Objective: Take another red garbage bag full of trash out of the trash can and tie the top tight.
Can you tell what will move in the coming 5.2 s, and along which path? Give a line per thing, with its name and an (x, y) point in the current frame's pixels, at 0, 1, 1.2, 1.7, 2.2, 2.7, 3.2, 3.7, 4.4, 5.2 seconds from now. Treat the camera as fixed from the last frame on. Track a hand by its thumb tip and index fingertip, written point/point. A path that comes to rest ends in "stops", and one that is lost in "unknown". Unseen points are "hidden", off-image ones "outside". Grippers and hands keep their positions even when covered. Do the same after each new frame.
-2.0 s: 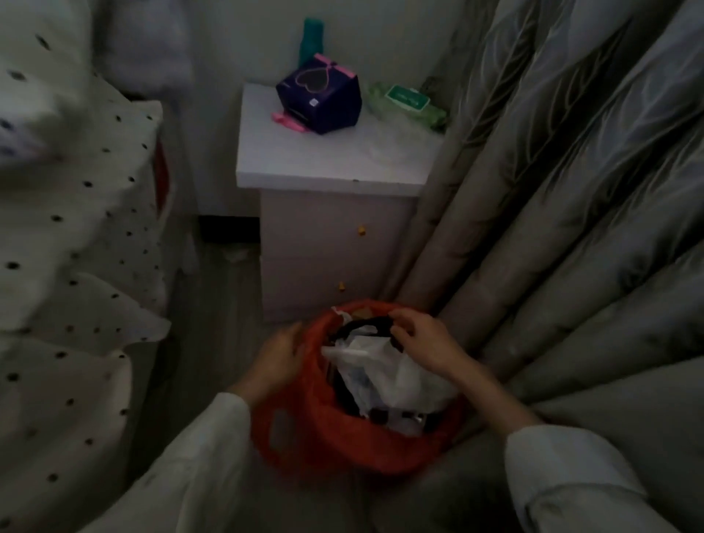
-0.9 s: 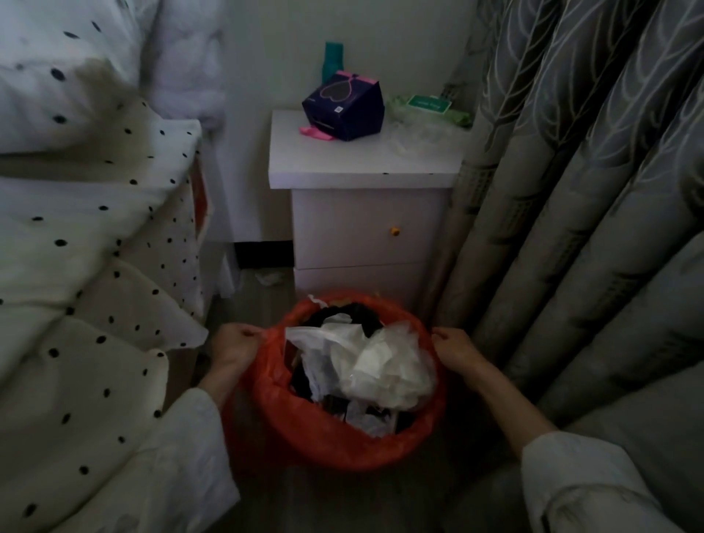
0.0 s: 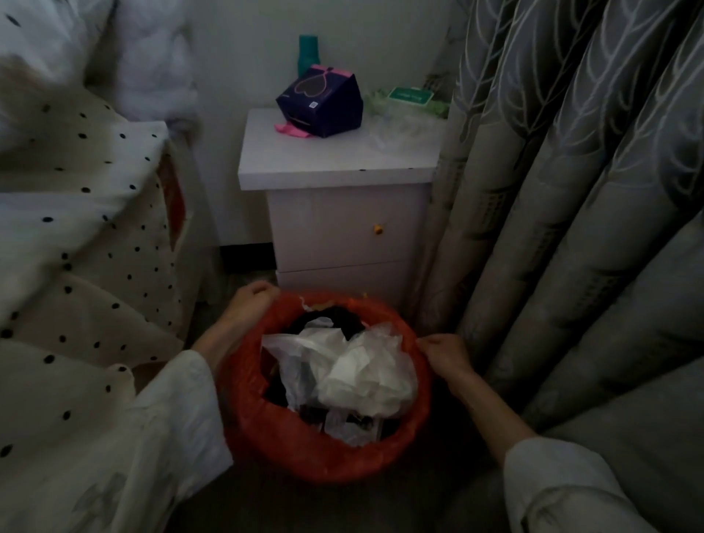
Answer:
full red plastic garbage bag: (328, 387) (344, 393) (342, 394) (342, 386) (338, 388) (366, 353) (361, 351) (356, 349) (357, 338) (355, 360)
left hand: (278, 291)/(285, 294) (317, 304)/(317, 303) (305, 301)/(311, 298) (259, 344)/(246, 357) (264, 342)/(264, 354) (297, 269)/(295, 269) (300, 294)/(287, 234) (311, 256)/(319, 267) (274, 222)/(272, 196) (361, 230)/(355, 234)
right hand: (416, 341)/(411, 344) (414, 339)/(414, 346) (426, 317)/(422, 318) (403, 343)/(421, 320) (416, 340)/(429, 336) (438, 296)/(432, 300) (409, 294)/(408, 221) (427, 307)/(440, 295) (425, 235)/(456, 214) (303, 341)/(369, 242)

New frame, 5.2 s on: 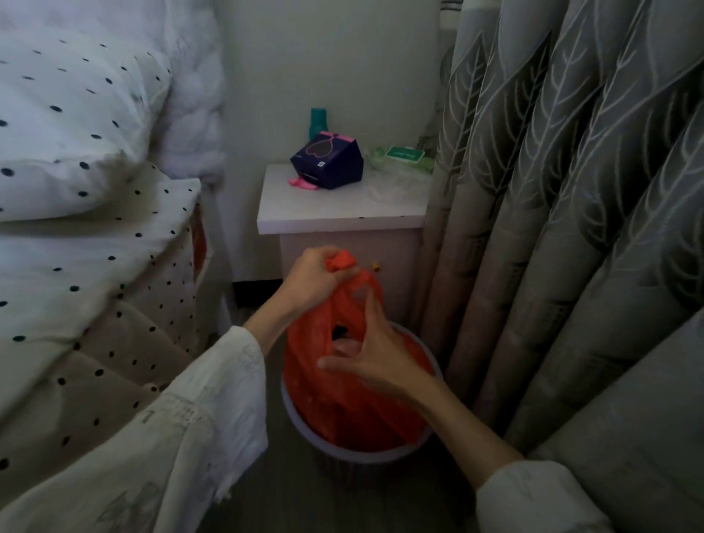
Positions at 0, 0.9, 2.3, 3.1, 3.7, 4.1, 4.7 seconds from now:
full red plastic garbage bag: (352, 379) (371, 382) (394, 347) outside outside outside outside
left hand: (358, 268)/(353, 270) (315, 395)/(314, 403) (274, 338)/(287, 326) outside outside outside outside
right hand: (308, 360)/(366, 278) (358, 300)/(349, 311) (427, 213)/(412, 218) (405, 481)/(368, 451) outside outside outside

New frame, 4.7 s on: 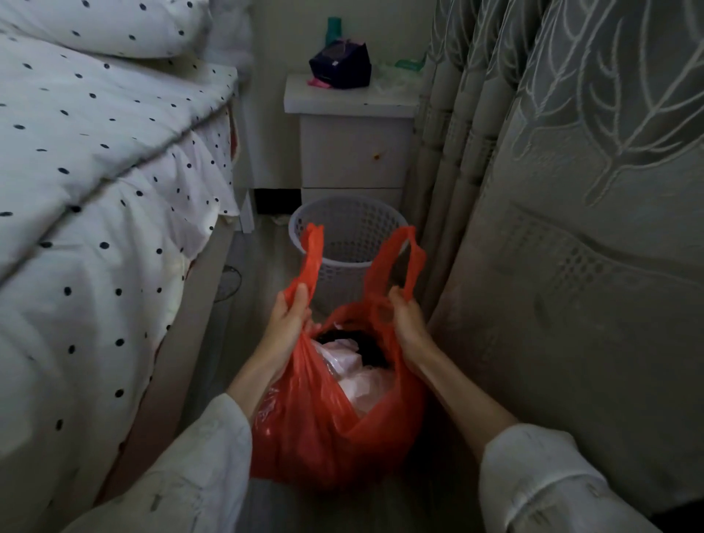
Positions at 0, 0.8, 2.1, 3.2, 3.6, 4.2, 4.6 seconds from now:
full red plastic garbage bag: (337, 404) (336, 415) (335, 409) (335, 403) (343, 385) (339, 385) (341, 399)
left hand: (308, 285)/(310, 291) (305, 286)/(321, 302) (331, 303)/(348, 313) (251, 336)/(252, 324) (266, 295)/(269, 289) (318, 338)/(315, 312) (318, 320)/(316, 317)
right hand: (389, 289)/(378, 296) (373, 295)/(370, 305) (357, 316)/(351, 304) (425, 325)/(421, 335) (428, 298)/(409, 310) (365, 319)/(371, 314) (364, 320)/(363, 316)

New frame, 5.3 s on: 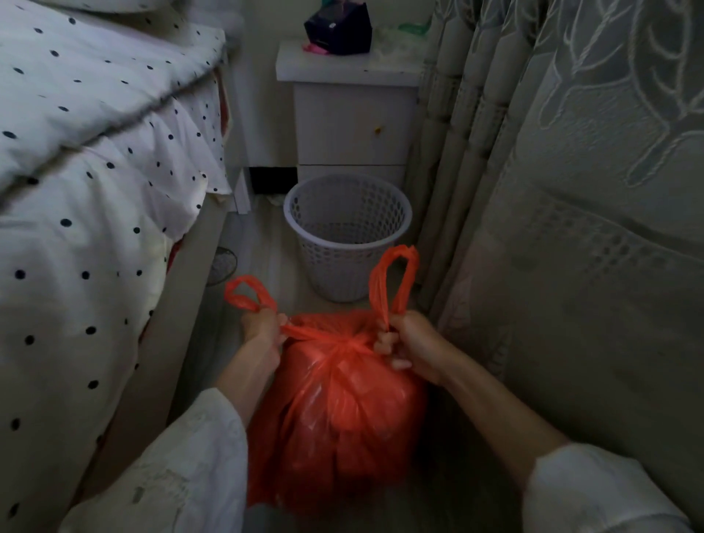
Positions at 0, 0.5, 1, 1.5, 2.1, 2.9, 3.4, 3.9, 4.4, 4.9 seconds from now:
full red plastic garbage bag: (336, 409) (354, 421) (339, 425) (347, 422) (357, 435) (363, 434) (358, 424) (360, 423) (362, 412) (356, 414)
left hand: (270, 315)/(280, 308) (320, 297)/(318, 303) (347, 266)/(348, 270) (326, 295)/(323, 309) (353, 338)/(345, 373) (366, 355)/(366, 354) (369, 348)/(368, 360) (370, 348)/(370, 356) (366, 344)/(366, 335) (341, 350)/(337, 359)
right hand: (382, 317)/(383, 326) (383, 323)/(377, 328) (302, 353)/(300, 356) (357, 314)/(348, 349) (364, 349)/(370, 358) (376, 356)/(368, 340) (374, 337)/(372, 344) (377, 345)/(370, 330) (375, 343)/(377, 335) (397, 360)/(402, 354)

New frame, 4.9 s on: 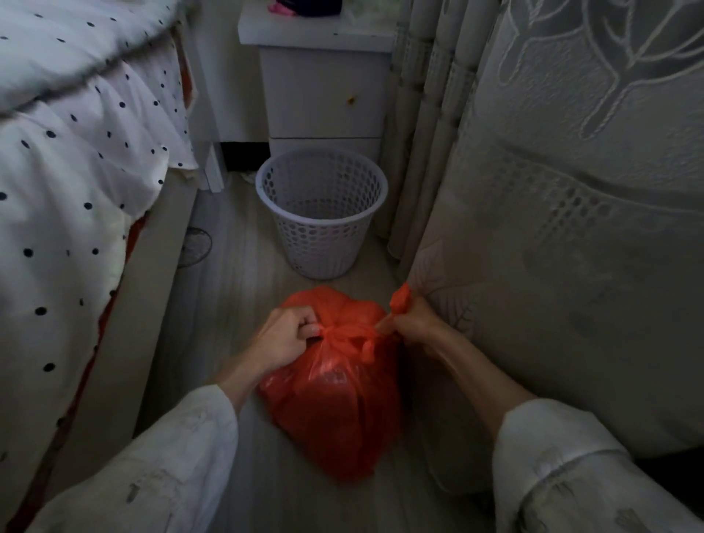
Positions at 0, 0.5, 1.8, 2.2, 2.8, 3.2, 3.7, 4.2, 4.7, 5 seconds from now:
full red plastic garbage bag: (333, 385) (364, 377) hidden hidden hidden hidden hidden hidden hidden hidden
left hand: (317, 324)/(313, 332) (266, 198)/(291, 205) unknown
right hand: (372, 331)/(378, 325) (362, 203)/(369, 208) unknown

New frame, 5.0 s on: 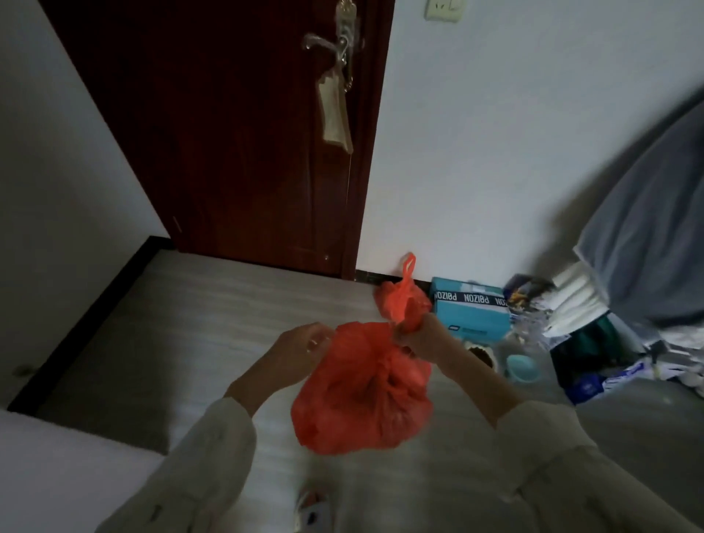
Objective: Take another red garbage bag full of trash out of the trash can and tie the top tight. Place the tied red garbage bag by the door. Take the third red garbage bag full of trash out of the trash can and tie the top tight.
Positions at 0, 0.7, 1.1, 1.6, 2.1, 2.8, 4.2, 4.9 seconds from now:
full red plastic garbage bag: (363, 390) (367, 286) (358, 290) (359, 295) (359, 295) hidden hidden hidden
left hand: (331, 337)/(338, 334) (349, 251)/(352, 251) (345, 269)/(347, 269) (342, 248)/(344, 248) (284, 183)/(285, 181) outside unknown
right hand: (396, 338)/(396, 339) (367, 255)/(370, 253) (373, 266)/(372, 268) (367, 252)/(363, 251) (308, 167)/(306, 175) outside unknown

